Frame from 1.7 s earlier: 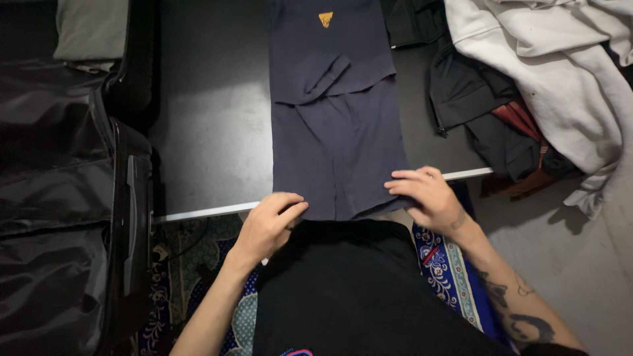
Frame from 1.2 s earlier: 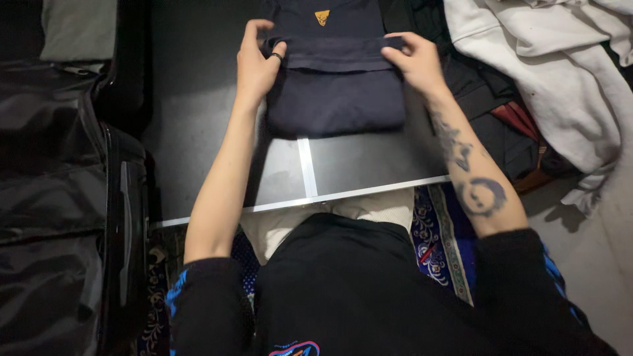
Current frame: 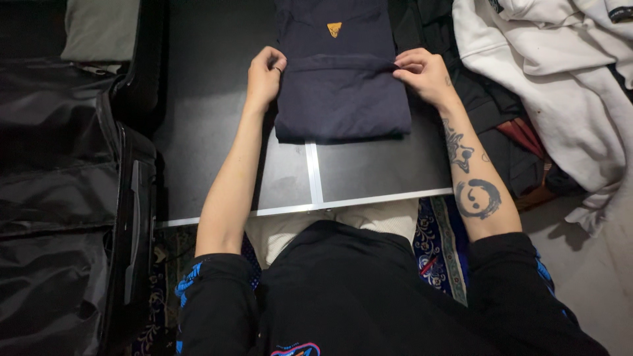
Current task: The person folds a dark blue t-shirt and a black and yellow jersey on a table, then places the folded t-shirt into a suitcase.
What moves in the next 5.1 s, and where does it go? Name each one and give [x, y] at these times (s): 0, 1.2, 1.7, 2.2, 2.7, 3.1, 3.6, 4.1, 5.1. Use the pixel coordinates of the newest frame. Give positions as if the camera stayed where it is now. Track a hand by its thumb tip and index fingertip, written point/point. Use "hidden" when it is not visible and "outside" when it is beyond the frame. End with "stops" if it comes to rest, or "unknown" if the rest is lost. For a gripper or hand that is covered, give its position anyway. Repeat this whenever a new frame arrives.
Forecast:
dark blue t-shirt: [339, 67] [339, 65] [344, 61] [339, 65] [324, 91] [320, 120] [320, 142] [312, 92] [305, 92]
left hand: [284, 59]/[281, 59] [375, 140]/[380, 104] [328, 88]/[311, 52] [292, 136]/[297, 100] [281, 178]/[283, 160] [265, 223]/[273, 188] [259, 215]/[272, 195] [245, 54]/[235, 53] [305, 95]/[292, 61]
right hand: [398, 71]/[397, 64] [400, 42]/[397, 38] [365, 84]/[380, 50] [395, 134]/[389, 98] [400, 157]/[393, 141] [394, 206]/[385, 181] [420, 190]/[403, 180] [358, 35]/[359, 33] [317, 81]/[321, 54]

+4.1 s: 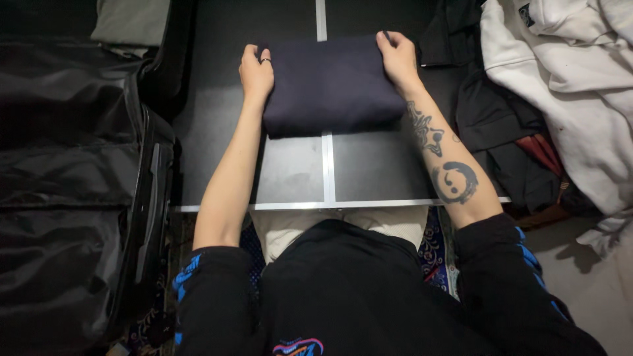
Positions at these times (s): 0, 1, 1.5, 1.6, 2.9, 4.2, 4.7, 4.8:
left hand: [268, 44]/[259, 42] [324, 89]/[314, 54] [318, 94]/[289, 61] [307, 93]/[275, 61] [271, 46]/[260, 52] [277, 130]/[268, 120] [278, 130]/[273, 119] [277, 129]/[274, 122]
right hand: [381, 34]/[382, 33] [338, 76]/[343, 49] [343, 82]/[367, 45] [352, 80]/[382, 45] [365, 59]/[385, 37] [391, 123]/[396, 123] [398, 114]/[398, 116] [397, 118]/[398, 119]

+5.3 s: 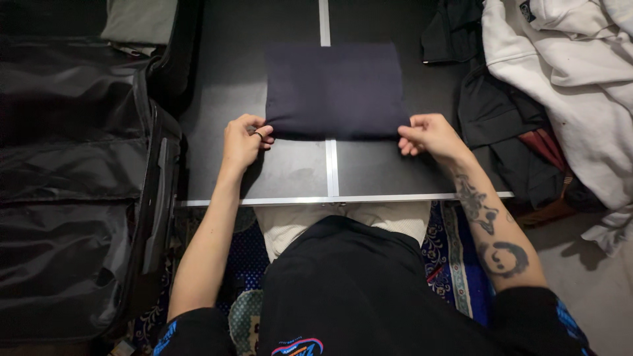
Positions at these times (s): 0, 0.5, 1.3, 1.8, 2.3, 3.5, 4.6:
left hand: [269, 126]/[267, 125] [277, 123]/[272, 119] [269, 126]/[268, 130] [270, 113]/[260, 101] [316, 111]/[296, 78] [285, 73]/[268, 51] [295, 128]/[272, 98]
right hand: [399, 126]/[405, 134] [399, 124]/[408, 137] [400, 125]/[404, 135] [404, 101]/[412, 103] [342, 110]/[357, 73] [378, 64]/[397, 46] [393, 79]/[399, 93]

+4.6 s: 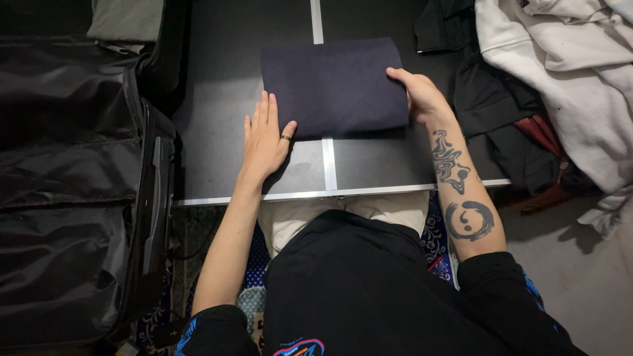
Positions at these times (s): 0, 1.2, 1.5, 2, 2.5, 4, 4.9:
dark blue t-shirt: [335, 88] [344, 72] [346, 67] [347, 68] [346, 76] [348, 68] [344, 69]
left hand: [294, 125]/[271, 95] [293, 121]/[245, 76] [303, 133]/[310, 81] [308, 134]/[325, 100] [334, 74]/[320, 67] [307, 32]/[297, 16] [289, 14]/[297, 2]

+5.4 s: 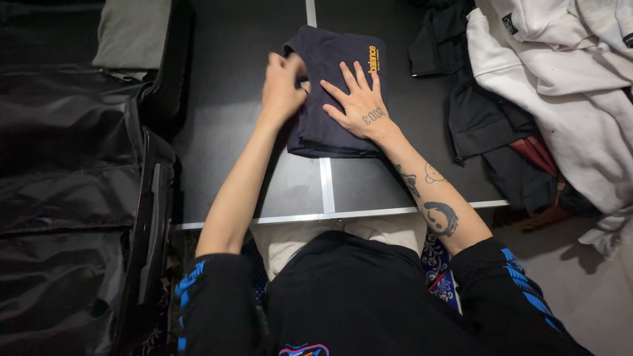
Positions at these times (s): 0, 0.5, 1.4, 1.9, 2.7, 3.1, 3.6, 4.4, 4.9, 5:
dark blue t-shirt: [337, 93] [336, 97] [337, 94] [337, 88] [341, 88] [340, 66] [339, 51] [332, 52] [334, 58] [333, 57]
left hand: [304, 85]/[297, 72] [309, 121]/[309, 112] [300, 136]/[298, 106] [279, 108]/[310, 78] [293, 114]/[308, 95] [292, 66]/[293, 78] [311, 47]/[305, 60] [295, 44]/[283, 49] [363, 66]/[363, 39] [360, 69]/[355, 38]
right hand: [327, 110]/[324, 83] [327, 110]/[324, 80] [327, 116]/[324, 84] [394, 101]/[366, 75] [390, 112]/[372, 98] [393, 58]/[396, 71] [388, 47]/[387, 65] [366, 28]/[387, 29] [367, 17]/[384, 12] [358, 29]/[363, 18]

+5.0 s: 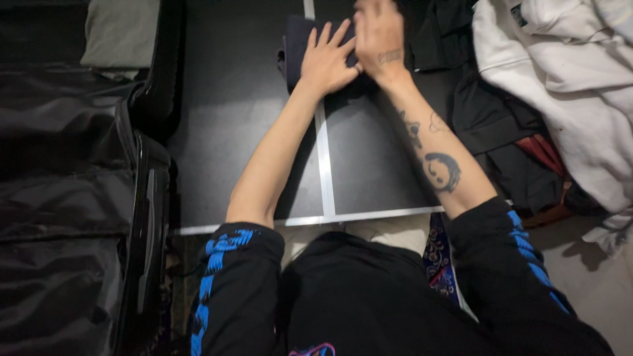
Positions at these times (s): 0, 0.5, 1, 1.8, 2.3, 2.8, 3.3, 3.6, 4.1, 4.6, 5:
dark blue t-shirt: [331, 55] [333, 63] [331, 62] [331, 69] [317, 74] [289, 93] [258, 88] [206, 31] outside outside outside
left hand: [359, 68]/[354, 35] [344, 66]/[336, 28] [301, 42]/[284, 36] [299, 32]/[287, 47] [276, 40]/[271, 42] [246, 75]/[241, 75] [196, 78]/[203, 79] [140, 45]/[140, 47] outside [77, 16]/[69, 19] [74, 17]/[55, 4]
right hand: [357, 26]/[362, 13] [336, 57]/[339, 27] [340, 60]/[361, 28] [360, 45]/[377, 56] [359, 33]/[356, 53] [313, 38]/[312, 62] [282, 41]/[277, 60] outside outside outside outside

